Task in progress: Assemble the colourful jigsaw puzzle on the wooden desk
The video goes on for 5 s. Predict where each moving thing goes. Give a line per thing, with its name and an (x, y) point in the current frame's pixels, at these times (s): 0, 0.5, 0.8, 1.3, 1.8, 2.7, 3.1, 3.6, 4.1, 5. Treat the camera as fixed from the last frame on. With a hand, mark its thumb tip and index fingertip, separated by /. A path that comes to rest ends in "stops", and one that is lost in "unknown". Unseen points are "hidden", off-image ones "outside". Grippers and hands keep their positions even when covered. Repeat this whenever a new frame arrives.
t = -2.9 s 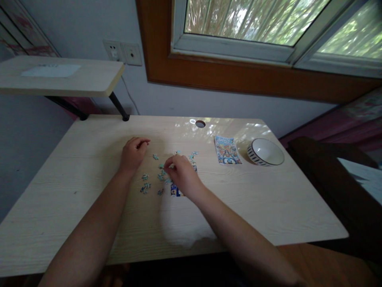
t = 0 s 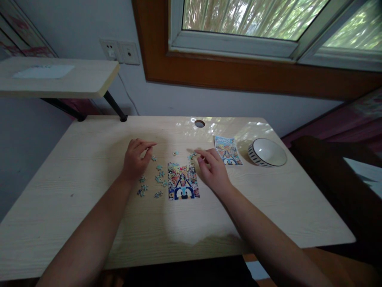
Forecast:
left hand: (151, 147)/(157, 145) (146, 144)/(151, 140) (146, 144)/(151, 140) (147, 145)/(152, 141) (147, 145)/(152, 142) (147, 145)/(152, 142) (147, 145)/(153, 142) (148, 145)/(153, 142) stops
right hand: (200, 159)/(194, 151) (205, 160)/(199, 147) (205, 161)/(199, 148) (199, 169)/(188, 158) (199, 169)/(187, 161) (199, 169)/(188, 165) (196, 172)/(184, 170) (176, 180)/(171, 178) (160, 183)/(159, 179) (160, 183)/(154, 182)

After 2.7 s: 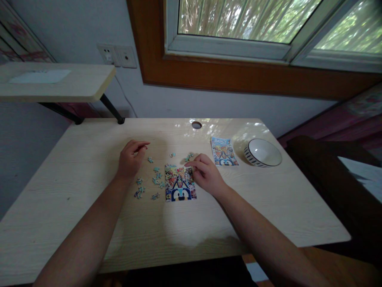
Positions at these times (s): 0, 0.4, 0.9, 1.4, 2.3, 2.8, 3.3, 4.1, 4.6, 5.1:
right hand: (196, 170)/(185, 166) (193, 173)/(181, 171) (173, 182)/(168, 179) (157, 185)/(156, 181) (157, 184)/(151, 184) (158, 183)/(156, 184) (153, 191)/(151, 185) (162, 181)/(160, 176) (155, 185)/(154, 184) (157, 184)/(154, 184)

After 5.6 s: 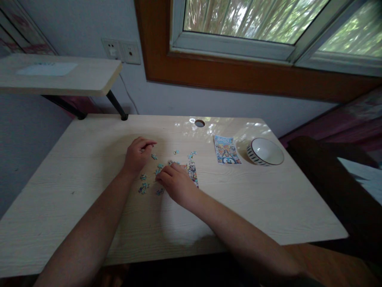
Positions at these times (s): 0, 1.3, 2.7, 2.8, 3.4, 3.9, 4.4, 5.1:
small blue-green jigsaw piece: (157, 178) (167, 157) stops
right hand: (160, 180)/(157, 180) (171, 158)/(166, 157) (159, 177)/(158, 175) (159, 177)/(158, 175) (160, 177)/(156, 173) stops

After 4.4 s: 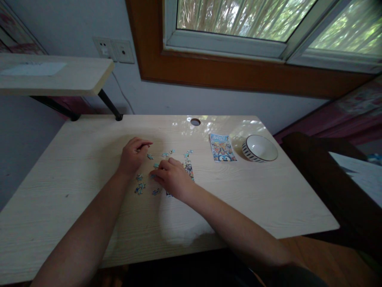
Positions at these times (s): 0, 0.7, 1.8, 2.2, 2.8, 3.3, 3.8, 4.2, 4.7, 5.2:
small blue-and-white jigsaw piece: (153, 175) (153, 175) (153, 179) (177, 158) (181, 157) (179, 160) (179, 161) stops
left hand: (147, 145)/(152, 144) (146, 145)/(153, 144) (147, 146)/(152, 144) (148, 146)/(153, 145) (150, 148)/(156, 147) (164, 165)/(171, 163) (167, 169)/(174, 165) (169, 170)/(176, 164) stops
right hand: (154, 178)/(151, 174) (156, 176)/(151, 171) (153, 181)/(153, 180) (177, 157)/(175, 157) (183, 157)/(180, 156) (182, 159)/(178, 159) (181, 160)/(179, 161) (185, 157)/(182, 156) (181, 161)/(178, 160) (181, 161)/(179, 162)

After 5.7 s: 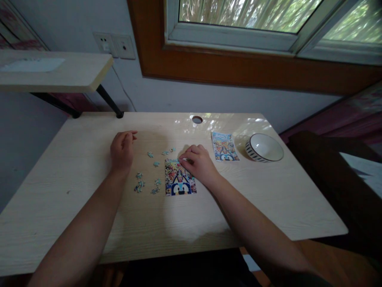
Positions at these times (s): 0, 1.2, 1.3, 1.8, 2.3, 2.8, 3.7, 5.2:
small multicoloured jigsaw piece: (154, 191) (154, 191) (154, 192) (156, 192) (174, 164) (189, 155) (184, 158) (185, 161)
left hand: (129, 134)/(137, 133) (135, 138)/(138, 134) (135, 137)/(138, 134) (135, 138)/(139, 135) (137, 139)/(142, 137) (158, 152)/(163, 151) (171, 171)/(180, 165) (173, 170)/(180, 164)
right hand: (180, 160)/(179, 160) (155, 191)/(157, 190) (156, 190)/(156, 190) (157, 190)/(157, 192) (175, 165)/(174, 164) (188, 155)/(188, 154) (186, 158)/(184, 157) (188, 155)/(184, 151)

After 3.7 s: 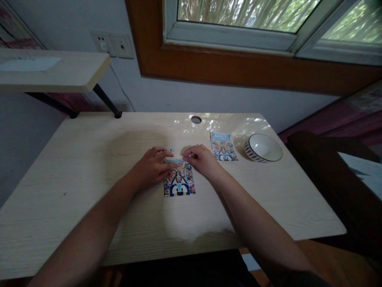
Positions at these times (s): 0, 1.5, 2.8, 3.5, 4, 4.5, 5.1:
right hand: (185, 158)/(183, 158) (187, 156)/(182, 152) (186, 158)/(182, 152) (181, 160)/(181, 152) (182, 159)/(181, 152) (183, 159)/(181, 151) (190, 151)/(185, 147)

